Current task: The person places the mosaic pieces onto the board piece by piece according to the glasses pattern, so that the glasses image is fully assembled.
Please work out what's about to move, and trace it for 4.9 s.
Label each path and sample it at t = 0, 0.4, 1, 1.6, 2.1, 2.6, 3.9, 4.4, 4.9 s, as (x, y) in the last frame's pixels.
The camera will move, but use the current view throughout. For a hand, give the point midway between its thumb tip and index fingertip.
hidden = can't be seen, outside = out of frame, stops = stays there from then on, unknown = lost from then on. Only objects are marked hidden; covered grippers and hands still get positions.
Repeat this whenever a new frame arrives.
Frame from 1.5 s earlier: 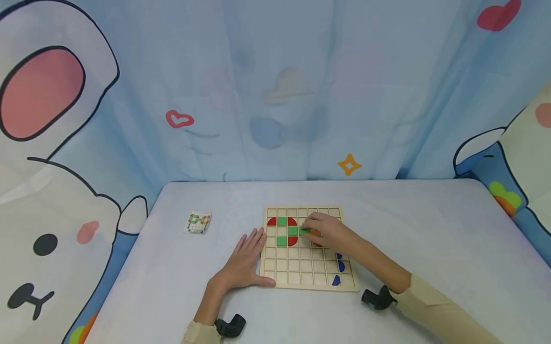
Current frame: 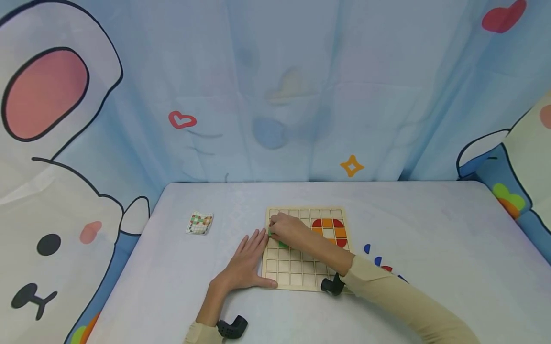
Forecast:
red quarter-circle tile: (387, 269) (387, 269) (387, 269) (387, 269) (387, 269) (387, 269) (400, 240) (401, 236) (359, 232)
right hand: (288, 234) (291, 235) (290, 236) (319, 229) (376, 236) (393, 260) (410, 239) (410, 243) (370, 236)

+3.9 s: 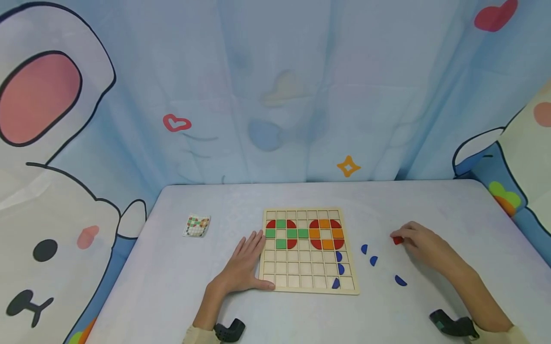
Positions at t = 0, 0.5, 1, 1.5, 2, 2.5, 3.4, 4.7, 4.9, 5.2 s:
red quarter-circle tile: (398, 240) (398, 236) (356, 232) (282, 244) (269, 244) stops
blue semicircle tile: (364, 249) (364, 249) (364, 249) (364, 249) (364, 249) (364, 249) (364, 249) (364, 249) (355, 240) (307, 253)
right hand: (408, 238) (407, 242) (367, 236) (296, 247) (285, 248) (287, 245) (370, 241) (374, 250) (364, 245) (321, 255)

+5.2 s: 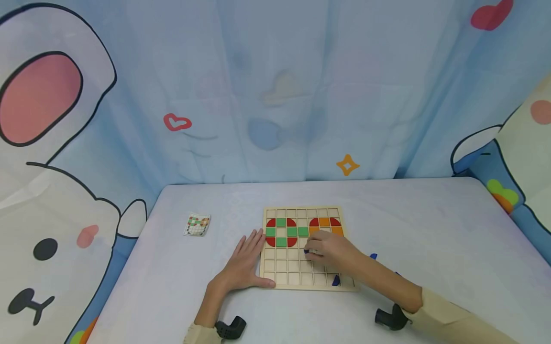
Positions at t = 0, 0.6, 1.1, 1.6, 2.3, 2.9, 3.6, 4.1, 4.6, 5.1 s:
blue semicircle tile: (307, 251) (273, 253) stops
blue semicircle tile: (374, 256) (374, 256) (374, 256) (374, 256) (372, 256) (371, 258) (317, 262) (271, 264) hidden hidden
right hand: (321, 253) (286, 254) (286, 255) (318, 252) (381, 258) (383, 262) (328, 263) (284, 264) stops

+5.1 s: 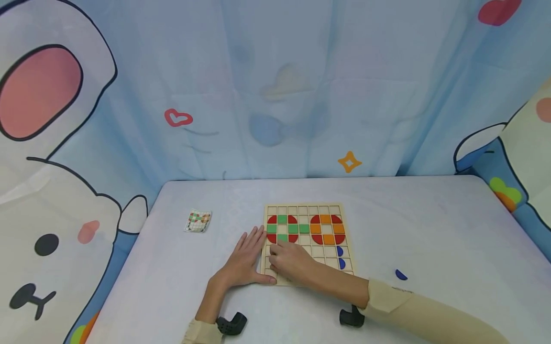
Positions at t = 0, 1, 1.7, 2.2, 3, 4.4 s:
blue semicircle tile: (401, 275) (401, 275) (401, 275) (401, 275) (325, 269) (279, 275)
right hand: (285, 261) (329, 263) (399, 267) (408, 276) (335, 269) (294, 278)

